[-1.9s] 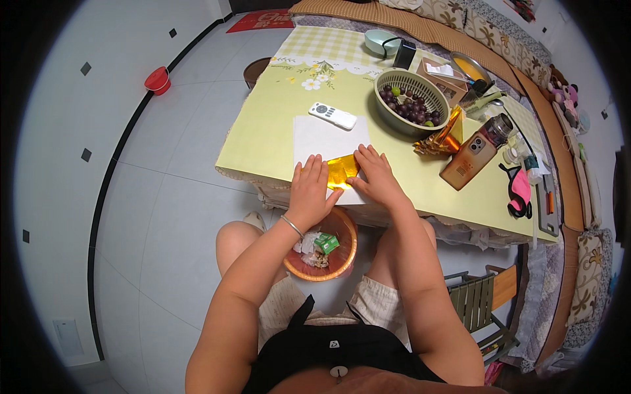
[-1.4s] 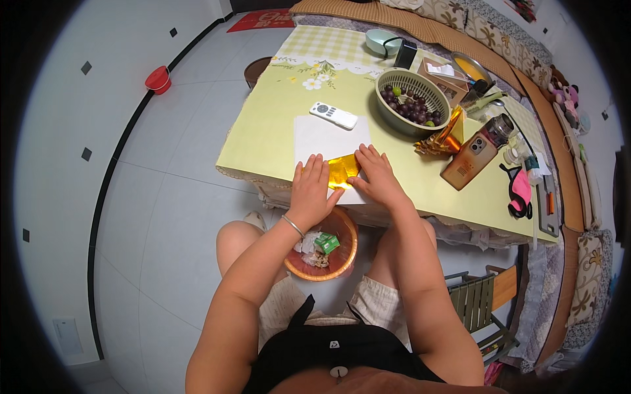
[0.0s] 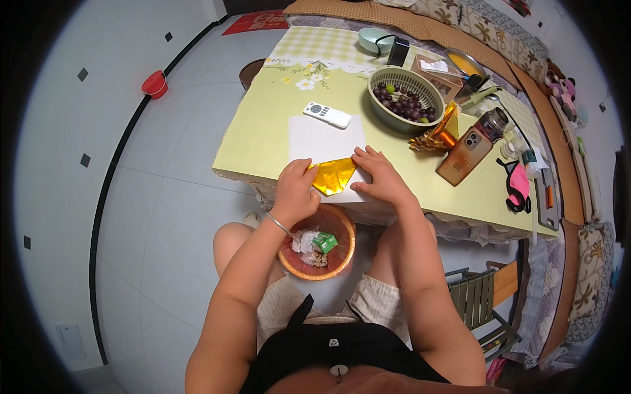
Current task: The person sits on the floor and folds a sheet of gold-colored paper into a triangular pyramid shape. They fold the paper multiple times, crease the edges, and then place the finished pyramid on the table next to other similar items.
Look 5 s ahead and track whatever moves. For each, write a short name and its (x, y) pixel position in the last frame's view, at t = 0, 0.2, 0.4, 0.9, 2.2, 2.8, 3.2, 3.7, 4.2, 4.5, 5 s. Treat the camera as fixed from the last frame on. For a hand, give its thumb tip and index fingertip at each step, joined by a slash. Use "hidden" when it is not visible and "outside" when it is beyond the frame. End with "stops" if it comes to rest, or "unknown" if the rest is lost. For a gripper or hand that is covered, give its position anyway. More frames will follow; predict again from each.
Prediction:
folded gold foil paper: (332, 175) (333, 175) (329, 162) (323, 155) (316, 163) (317, 151) stops
left hand: (314, 190)/(316, 168) (312, 186)/(315, 169) (308, 171)/(307, 168) (300, 163)/(301, 167) (288, 164)/(290, 166) (283, 162)/(284, 162) (278, 159)/(277, 154) (276, 159)/(274, 154) (276, 159)/(274, 155) (276, 159)/(278, 156) (281, 157)/(281, 152)
right hand: (355, 187)/(355, 155) (354, 186)/(354, 158) (354, 168)/(355, 154) (359, 155)/(359, 151) (350, 167)/(345, 163) (350, 163)/(350, 166) (347, 166)/(348, 169) (345, 167)/(347, 170) unknown

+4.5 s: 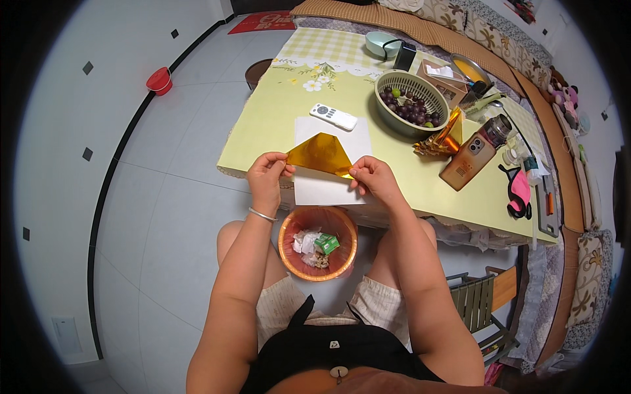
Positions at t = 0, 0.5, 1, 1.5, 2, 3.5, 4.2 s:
left hand: (281, 159)/(284, 156) (287, 157)/(287, 152) (289, 163)/(287, 162) (289, 161)/(290, 162) (295, 164)/(295, 166) (298, 164)/(300, 168) (300, 164)/(302, 167)

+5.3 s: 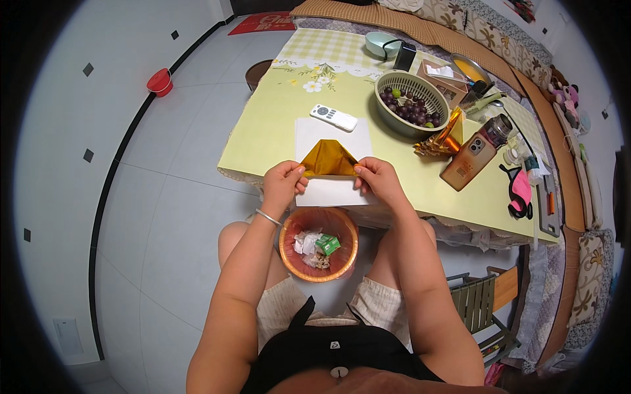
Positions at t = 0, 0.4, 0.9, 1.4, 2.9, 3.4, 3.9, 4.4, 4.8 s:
folded gold foil paper: (328, 159) (328, 159) (330, 161) (330, 160) (330, 158) (331, 158) (337, 164) (333, 168) (348, 154)
left hand: (302, 167)/(304, 171) (302, 167)/(304, 171) (305, 169)/(307, 172) (305, 168)/(307, 171) (302, 167)/(304, 170) (307, 171)/(308, 174) (310, 174)/(310, 177) (305, 180)/(304, 182) (318, 165)/(317, 166)
right hand: (356, 167)/(354, 173) (355, 167)/(353, 172) (353, 168)/(351, 173) (352, 162)/(349, 169) (358, 161)/(352, 167) (359, 163)/(355, 169) (364, 167)/(358, 171) (364, 169)/(358, 174) (376, 164)/(369, 169)

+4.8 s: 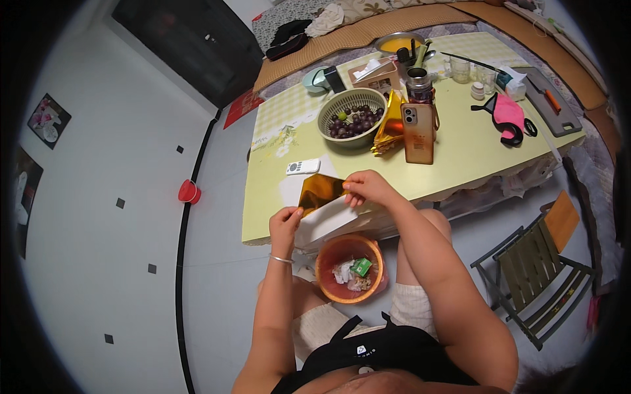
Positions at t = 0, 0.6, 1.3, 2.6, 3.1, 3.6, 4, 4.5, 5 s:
folded gold foil paper: (318, 191) (330, 167) (340, 129) (342, 151) (324, 179) (315, 187) (318, 189) (380, 115) (391, 114)
left hand: (301, 211)/(301, 211) (306, 188)/(307, 193) (319, 157)/(318, 158) (310, 171)/(310, 176) (295, 194)/(295, 199) (291, 194)/(292, 198) (293, 198)/(292, 202) (299, 222)/(302, 223) (303, 229)/(306, 229)
right hand: (344, 186)/(343, 192) (359, 155)/(353, 161) (357, 162)/(352, 166) (361, 158)/(356, 161) (353, 165)/(348, 178) (345, 202)/(346, 208) (347, 199)/(353, 208) (381, 142)/(372, 148) (390, 137)/(379, 140)

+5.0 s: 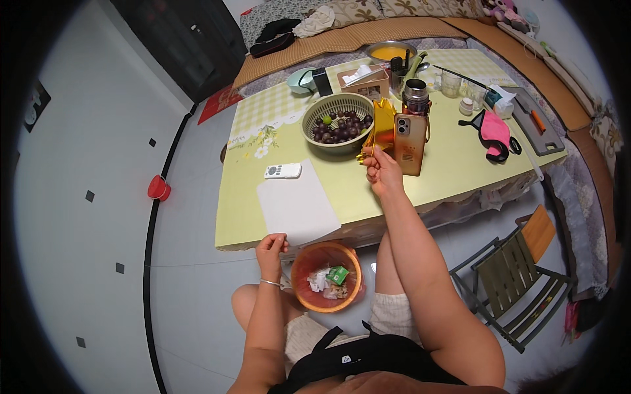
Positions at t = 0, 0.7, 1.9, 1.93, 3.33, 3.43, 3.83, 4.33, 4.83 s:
smartphone in brown case: (409, 144) (409, 144) (380, 159) (376, 160) (389, 157) (386, 159) (364, 168) (349, 174) (364, 154)
left hand: (281, 235)/(284, 235) (285, 236)/(288, 237) (293, 241)/(296, 242) (294, 241)/(296, 242) (297, 240)/(299, 241) (298, 240)/(299, 241) (320, 245)/(319, 237) (348, 248)/(339, 218) (334, 233)/(316, 206)
right hand: (378, 145)/(366, 148) (373, 148)/(377, 149) (377, 172)/(380, 133) (377, 175)/(375, 136) (398, 176)/(383, 134) (395, 177)/(380, 135) (376, 186)/(358, 147) (361, 190)/(342, 155) (355, 173)/(383, 131)

